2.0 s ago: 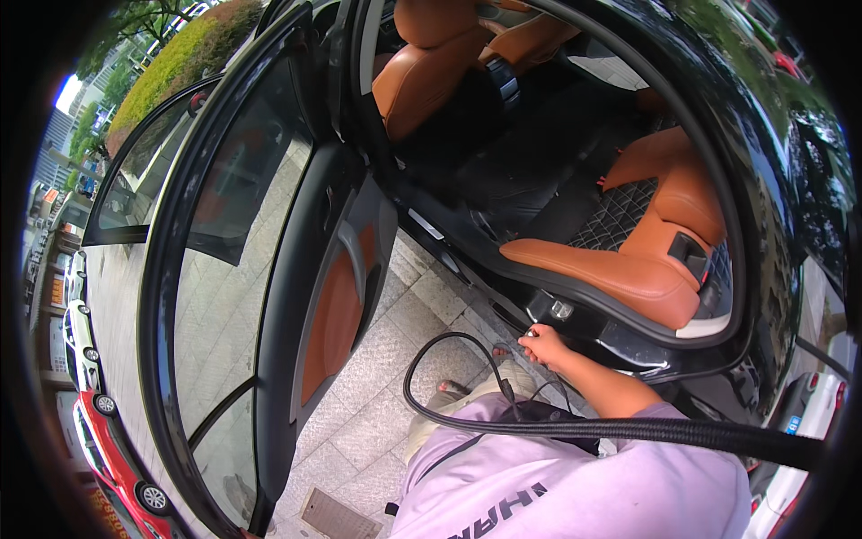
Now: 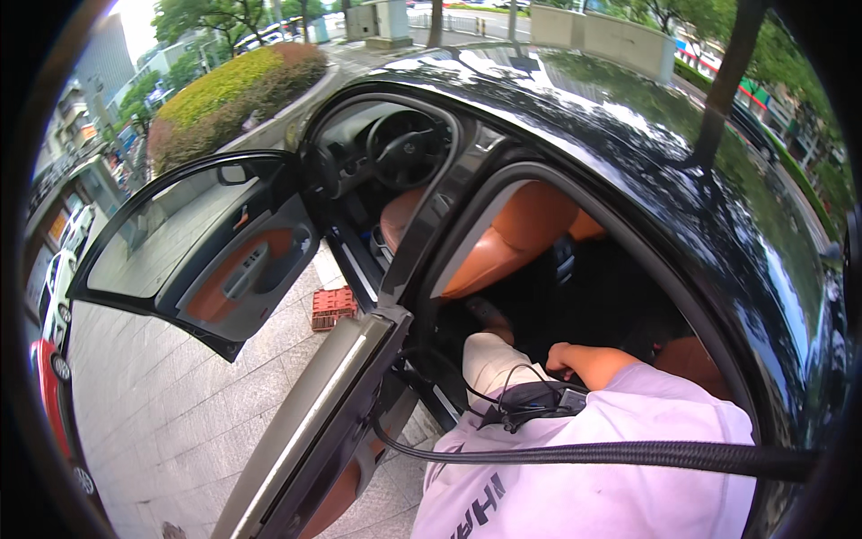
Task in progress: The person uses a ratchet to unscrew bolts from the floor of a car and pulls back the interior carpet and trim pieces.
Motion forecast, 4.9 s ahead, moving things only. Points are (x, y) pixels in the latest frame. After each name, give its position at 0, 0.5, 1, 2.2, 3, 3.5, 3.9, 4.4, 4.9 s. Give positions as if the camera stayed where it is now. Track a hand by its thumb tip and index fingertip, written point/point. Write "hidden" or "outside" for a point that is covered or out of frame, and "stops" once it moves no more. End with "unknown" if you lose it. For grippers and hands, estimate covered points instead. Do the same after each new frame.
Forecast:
chrome ratchet wrench: hidden hidden (613, 341) (446, 312) (448, 313) (432, 328) (433, 324) (435, 307) (437, 321)
right hand: (550, 370)/(559, 374) (576, 327)/(574, 326) (593, 325)/(594, 327) (427, 314)/(429, 310) (425, 315)/(425, 315) (423, 318)/(425, 323) (431, 334)/(437, 336) (444, 311)/(449, 309) (438, 324)/(433, 320)

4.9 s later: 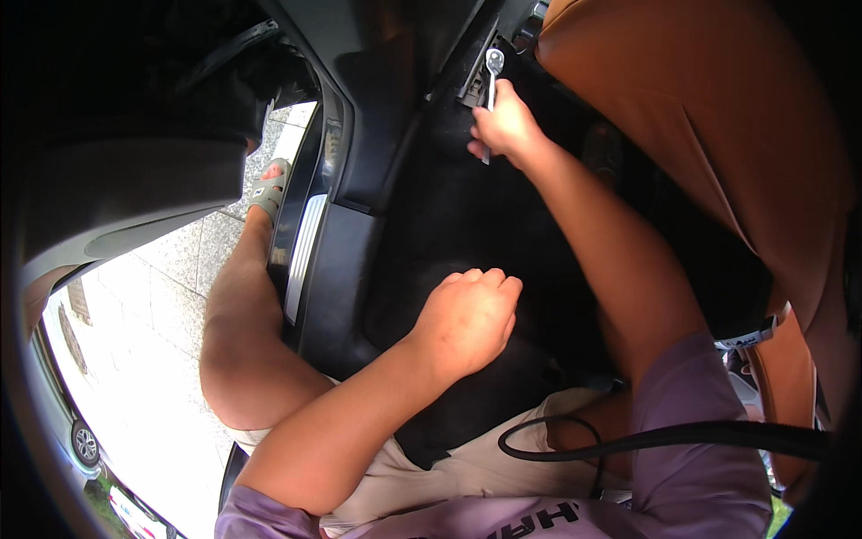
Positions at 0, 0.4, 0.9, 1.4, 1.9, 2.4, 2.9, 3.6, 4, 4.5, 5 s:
chrome ratchet wrench: (492, 102) (507, 110) (508, 108) (595, 176) (647, 216) (654, 229) (634, 190) (624, 177) (643, 206) (658, 224) (652, 217)
left hand: (507, 308)/(507, 296) (519, 329)/(518, 318) (521, 342)/(515, 333) (529, 365)/(516, 346) (536, 364)/(516, 339) (535, 364)/(515, 340) (536, 364)/(515, 340) (533, 362)/(514, 338) (531, 360)/(512, 341) (536, 358)/(514, 341) (538, 359)/(516, 342)
right hand: (485, 108)/(489, 94) (488, 91)/(497, 59) (484, 67)/(485, 66) (606, 142)/(599, 143) (663, 187)/(655, 189) (662, 193)/(661, 193) (661, 176)/(649, 174) (629, 168)/(631, 174) (632, 196)/(637, 203) (650, 217)/(652, 214) (658, 187)/(659, 188)

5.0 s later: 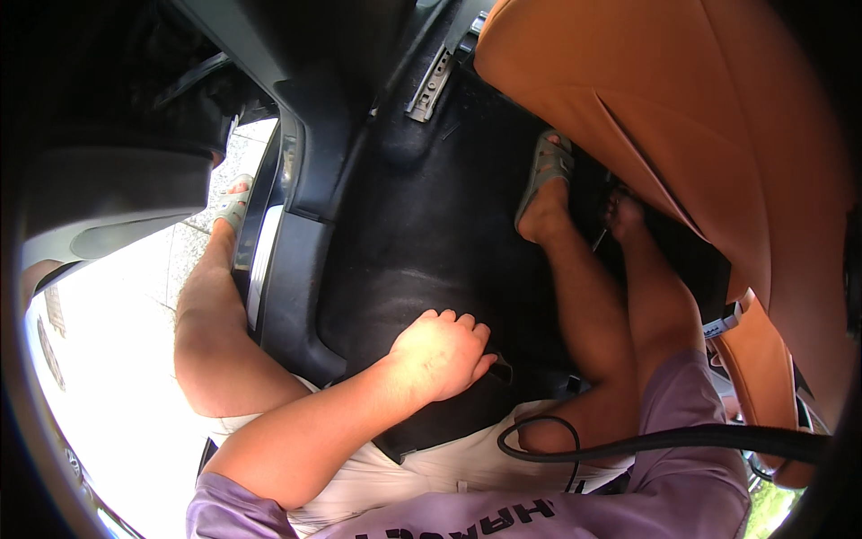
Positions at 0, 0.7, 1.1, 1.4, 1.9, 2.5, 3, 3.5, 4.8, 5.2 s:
chrome ratchet wrench: (607, 220) (533, 169) (428, 222) (355, 261) (361, 286) (371, 319) (372, 320) (372, 320) (264, 208) (278, 201)
small metal socket bit: hidden (517, 169) (407, 178) (380, 205) hidden hidden hidden hidden (425, 96) (427, 79)
left hand: (488, 358)/(467, 342) (491, 290)/(486, 259) (446, 224)/(424, 234) (423, 235)/(391, 251) (424, 291)/(395, 297) (431, 328)/(410, 336) (426, 333)/(412, 337) (424, 333)/(411, 337) (270, 211)/(270, 195) (296, 210)/(283, 218)
right hand: (612, 190)/(613, 191) (521, 178)/(523, 168) (431, 174)/(445, 182) (406, 199)/(418, 207) (458, 93)/(462, 95) (445, 82)/(454, 81) (439, 72)/(446, 71) (449, 84)/(451, 75) (422, 99)/(434, 95) (328, 226)/(329, 239)

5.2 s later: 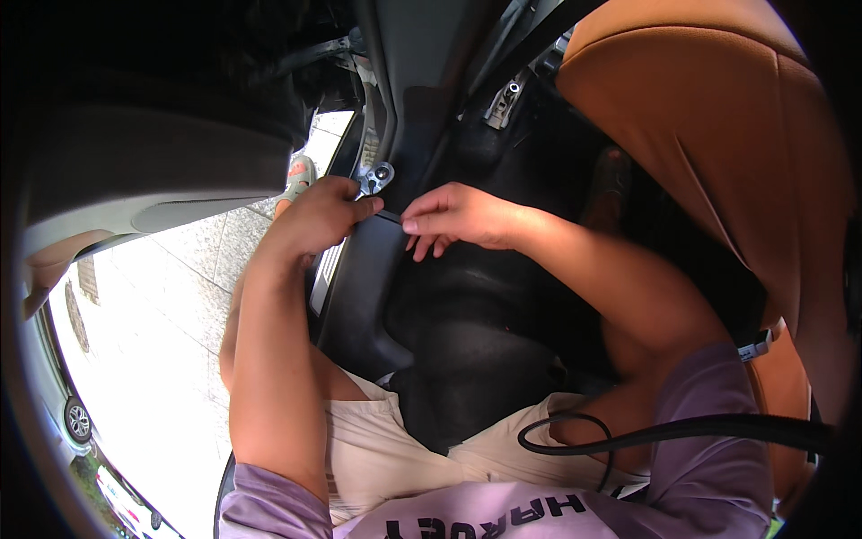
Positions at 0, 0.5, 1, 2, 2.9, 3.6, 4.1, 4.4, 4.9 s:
chrome ratchet wrench: (357, 193) (324, 247) (324, 247) (352, 233) (353, 219) (338, 218) (341, 226) (341, 230) (344, 235)
dark gray plastic sill trim panel: (365, 290) (350, 324) (355, 329) (356, 314) (356, 304) (363, 290) (359, 294) (363, 298) (366, 298)
left hand: (376, 203)/(360, 210) (354, 276)/(339, 272) (346, 289)/(330, 278) (369, 263)/(355, 263) (367, 243)/(353, 242) (373, 222)/(349, 218) (376, 216)/(348, 245) (370, 219)/(341, 250) (374, 226)/(345, 248)
right hand: (408, 222)/(406, 235) (453, 150)/(445, 160) (502, 97)/(516, 87) (510, 94)/(511, 91) (509, 92)/(513, 89) (506, 84)/(525, 84) (393, 222)/(400, 249) (386, 229)/(381, 256) (395, 228)/(382, 263)

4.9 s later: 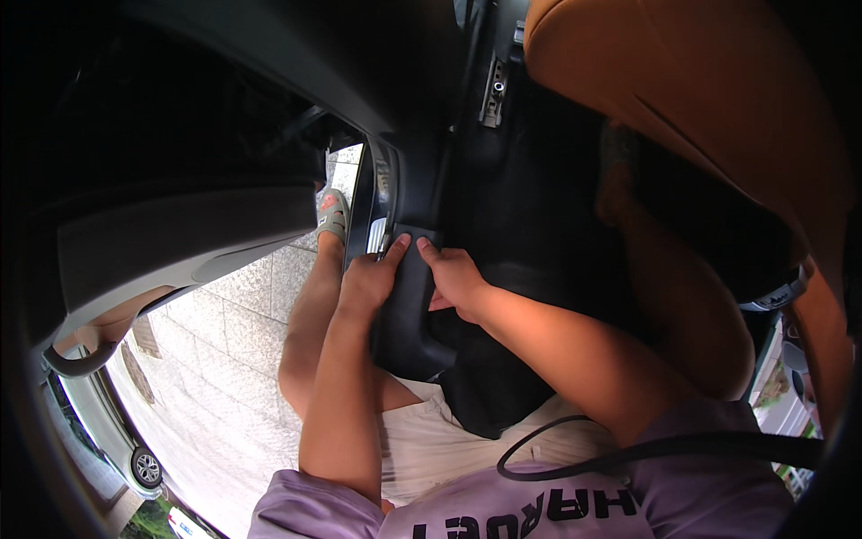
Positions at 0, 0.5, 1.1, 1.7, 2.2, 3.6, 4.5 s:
chrome ratchet wrench: (380, 253) (372, 262) (372, 260) (371, 261) (376, 261) (389, 228) (365, 228)
left hand: (403, 240)/(383, 265) (400, 249)/(373, 274) (397, 248)/(376, 271) (397, 252)/(373, 271) (403, 256)/(375, 275) (404, 228)/(387, 240) (376, 222)/(355, 236)
right hand: (421, 238)/(418, 272) (418, 243)/(411, 276) (417, 238)/(410, 271) (414, 240)/(411, 277) (414, 239)/(414, 279) (509, 112)/(524, 105) (493, 88)/(503, 82)

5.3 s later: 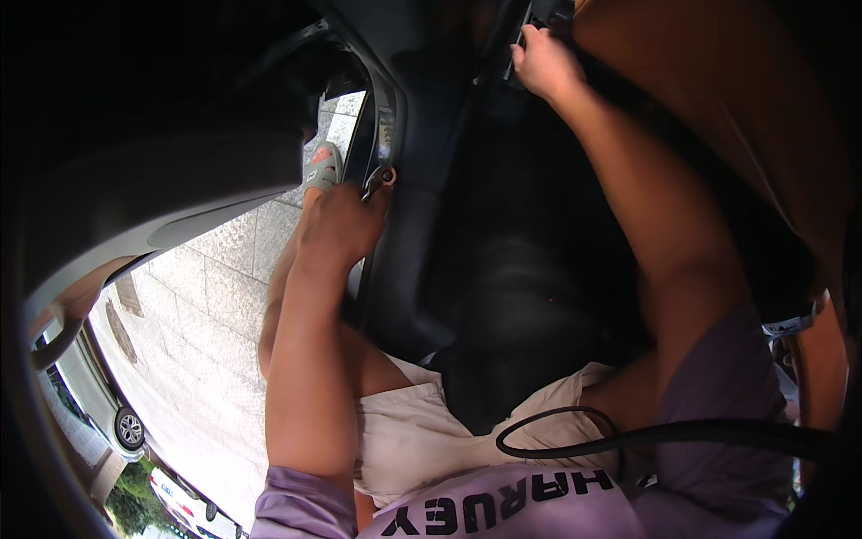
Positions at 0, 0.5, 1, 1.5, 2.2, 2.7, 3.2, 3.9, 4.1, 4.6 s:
left hand: (383, 182)/(356, 207) (389, 185)/(359, 205) (389, 186)/(361, 206) (391, 185)/(362, 205) (390, 188)/(364, 206) (393, 183)/(365, 207) (395, 185)/(367, 205) stops
right hand: (518, 43)/(525, 43) (524, 53)/(520, 42) (523, 51)/(525, 47) (525, 55)/(521, 48) (533, 60)/(527, 48) (528, 54)/(524, 36) (532, 56)/(527, 44) (532, 63)/(526, 51) (530, 58)/(529, 50) (519, 55)/(530, 50)

